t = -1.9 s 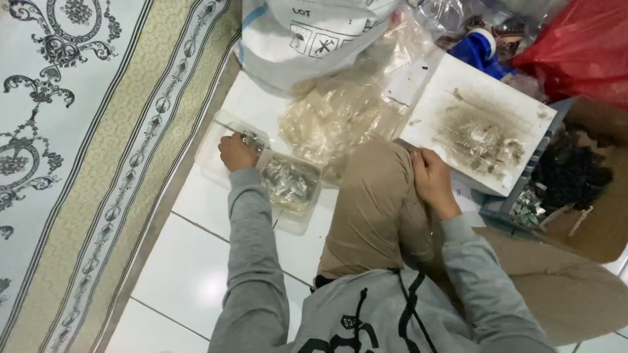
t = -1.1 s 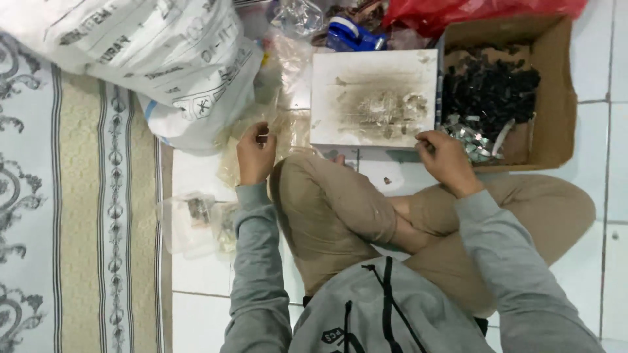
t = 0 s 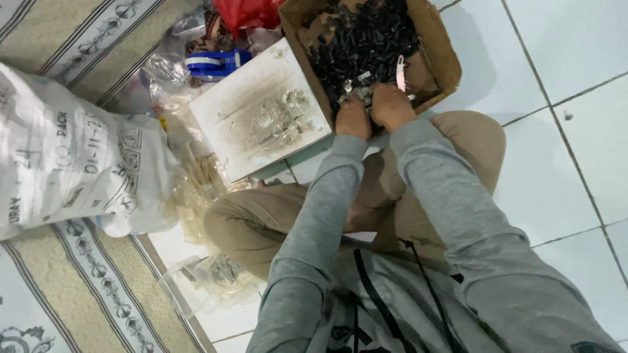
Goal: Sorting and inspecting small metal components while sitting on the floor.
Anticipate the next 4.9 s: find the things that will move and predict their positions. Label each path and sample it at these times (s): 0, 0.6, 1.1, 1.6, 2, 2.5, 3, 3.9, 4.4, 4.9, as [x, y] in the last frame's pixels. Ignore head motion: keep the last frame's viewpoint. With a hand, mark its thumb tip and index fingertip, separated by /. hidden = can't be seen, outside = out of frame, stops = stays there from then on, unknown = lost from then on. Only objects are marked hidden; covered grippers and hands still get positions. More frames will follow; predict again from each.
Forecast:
bunch of small silver metal pieces: [365, 96] [365, 94] [368, 92] [367, 93] [368, 92] [284, 108] [280, 117] [277, 101] stops
left hand: [358, 111]/[352, 104] [362, 114]/[362, 108] [362, 112]/[363, 115] [364, 107]/[366, 101] [370, 103]/[368, 97] [285, 115]/[280, 110] [257, 125]/[256, 112] [371, 99]/[373, 93] [367, 91]/[372, 83] [369, 94]/[369, 85]
right hand: [379, 100]/[378, 100] [381, 102]/[382, 107] [382, 98]/[382, 107] [383, 106]/[381, 99] [371, 96]/[374, 89] [285, 107]/[282, 103] [292, 95]/[281, 97] [387, 90]/[389, 90] [387, 87]/[389, 86] [383, 84]/[389, 82]

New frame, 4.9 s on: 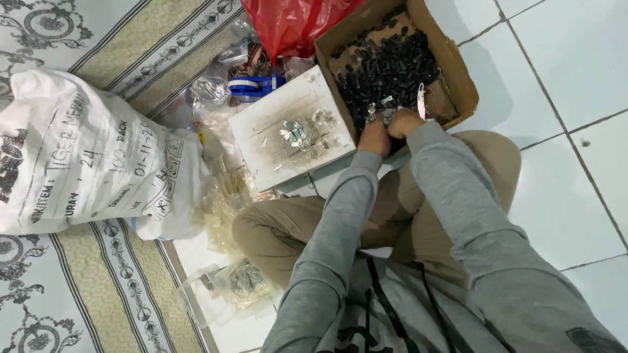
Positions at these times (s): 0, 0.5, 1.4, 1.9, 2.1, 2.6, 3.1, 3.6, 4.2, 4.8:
left hand: [381, 132]/[382, 124] [382, 139]/[381, 128] [328, 131]/[324, 123] [303, 144]/[289, 123] [306, 156]/[277, 128] [301, 143]/[285, 126] [394, 133]/[394, 134] [392, 133]/[394, 141] [316, 148]/[272, 122] [337, 133]/[327, 117]
right hand: [396, 123]/[402, 121] [392, 130]/[396, 130] [334, 122]/[329, 113] [313, 121]/[303, 116] [319, 126]/[309, 112] [327, 125]/[316, 113] [415, 134]/[415, 132] [413, 133]/[412, 135] [327, 133]/[331, 126] [396, 114]/[398, 110]

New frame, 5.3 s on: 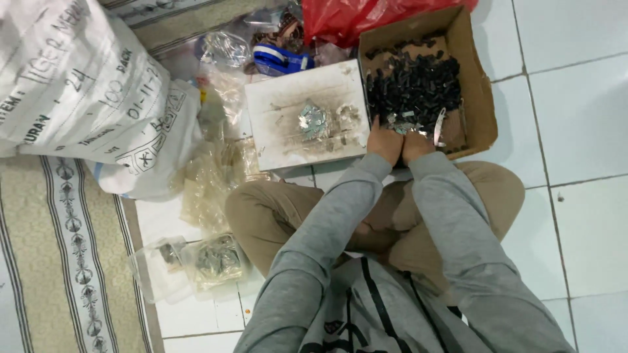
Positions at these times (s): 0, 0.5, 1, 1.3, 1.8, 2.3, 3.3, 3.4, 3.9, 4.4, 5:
bunch of small silver metal pieces: [312, 120] [312, 120] [321, 115] [326, 116] [331, 122] [318, 120] [328, 121] [329, 118] [321, 114] [321, 120] [321, 120]
left hand: [391, 141]/[390, 146] [398, 135]/[399, 136] [336, 135]/[295, 89] [331, 126]/[314, 98] [348, 120]/[324, 94] [398, 141]/[398, 145] [337, 131]/[313, 103] [337, 126]/[315, 105] [329, 126]/[302, 105] [256, 166]/[244, 161] [246, 161]/[247, 164]
right hand: [405, 135]/[403, 140] [410, 145]/[409, 141] [364, 124]/[364, 118] [331, 114]/[327, 109] [437, 133]/[438, 136] [401, 142]/[402, 141] [326, 116]/[327, 109] [333, 108]/[329, 102] [348, 122]/[342, 101] [352, 124]/[346, 107] [339, 133]/[339, 119]

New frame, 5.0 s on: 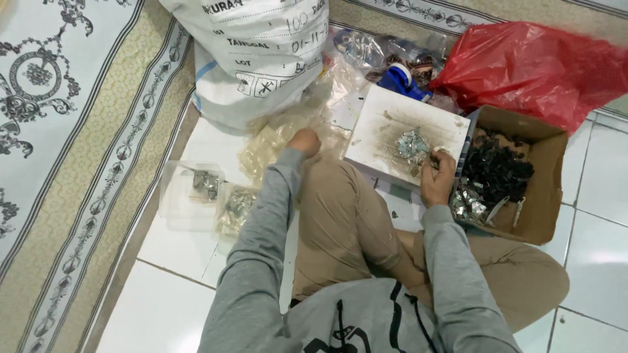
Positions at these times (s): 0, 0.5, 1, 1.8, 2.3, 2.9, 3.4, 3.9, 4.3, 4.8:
small clear plastic pouch: hidden [385, 156] [405, 195] [405, 191] [419, 177] [424, 163] [393, 125] [393, 126] [398, 129] [402, 128]
left hand: [318, 140]/[315, 143] [385, 145]/[381, 156] [410, 209]/[412, 198] [402, 195]/[398, 197] [423, 189]/[433, 167] [429, 174]/[435, 153] [399, 134]/[396, 117] [403, 132]/[400, 118] [402, 136]/[402, 120] [403, 139]/[406, 120]
right hand: [425, 163]/[432, 152] [406, 166]/[402, 155] [406, 191]/[410, 188] [407, 196]/[408, 193] [421, 179]/[418, 174] [434, 162]/[435, 154] [414, 154]/[430, 142] [406, 148]/[413, 135] [406, 149]/[414, 140] [413, 148]/[418, 140]

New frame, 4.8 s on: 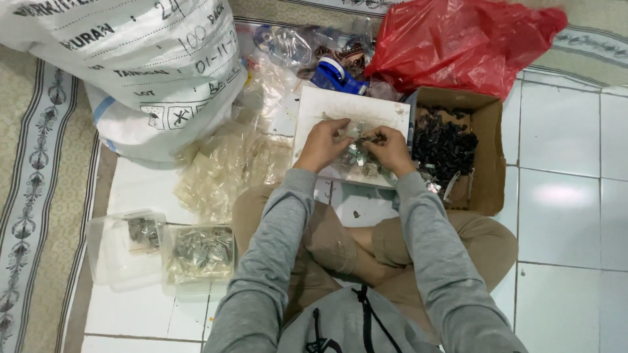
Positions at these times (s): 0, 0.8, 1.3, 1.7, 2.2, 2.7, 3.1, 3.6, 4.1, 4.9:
bunch of small silver metal pieces: [357, 151] [360, 153] [360, 153] [360, 153] [360, 153] [354, 144] [353, 139] [354, 140] [344, 153] [344, 153]
small clear plastic pouch: [347, 130] [350, 133] [350, 132] [350, 134] [348, 131] [334, 125] [335, 126] [339, 130] [344, 131] [344, 130]
right hand: [363, 145]/[367, 135] [360, 134]/[362, 127] [356, 132]/[358, 126] [360, 137]/[355, 129] [365, 127]/[360, 106] [341, 175]/[372, 142] [350, 151]/[367, 127] [355, 151]/[361, 143] [367, 124]/[373, 119] [352, 132]/[352, 124]

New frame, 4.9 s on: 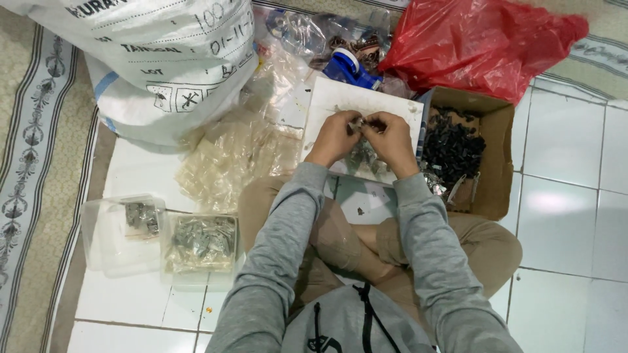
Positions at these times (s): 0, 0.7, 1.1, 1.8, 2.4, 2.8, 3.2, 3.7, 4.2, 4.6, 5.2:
bunch of small silver metal pieces: [363, 154] [363, 154] [363, 154] [363, 154] [369, 133] [360, 140] [366, 146] [369, 146] [373, 151] stops
small clear plastic pouch: [356, 125] [358, 125] [360, 124] [347, 115] [348, 115] [348, 121] [351, 126] [352, 125] [358, 126] stops
left hand: [358, 134]/[361, 116] [358, 135]/[360, 116] [358, 135]/[361, 113] [357, 122]/[353, 103] [357, 121]/[353, 104] [357, 125]/[353, 107] [359, 133]/[358, 113] [359, 132]/[357, 114] [362, 136]/[363, 116] stops
right hand: [364, 127]/[364, 119] [372, 124]/[373, 109] [367, 128]/[368, 117] [365, 164]/[385, 151] [350, 145]/[366, 119] [363, 144]/[363, 134] [373, 148]/[370, 136] [376, 143]/[377, 138] [383, 128]/[382, 119] [373, 131]/[371, 128] [370, 119]/[369, 115]

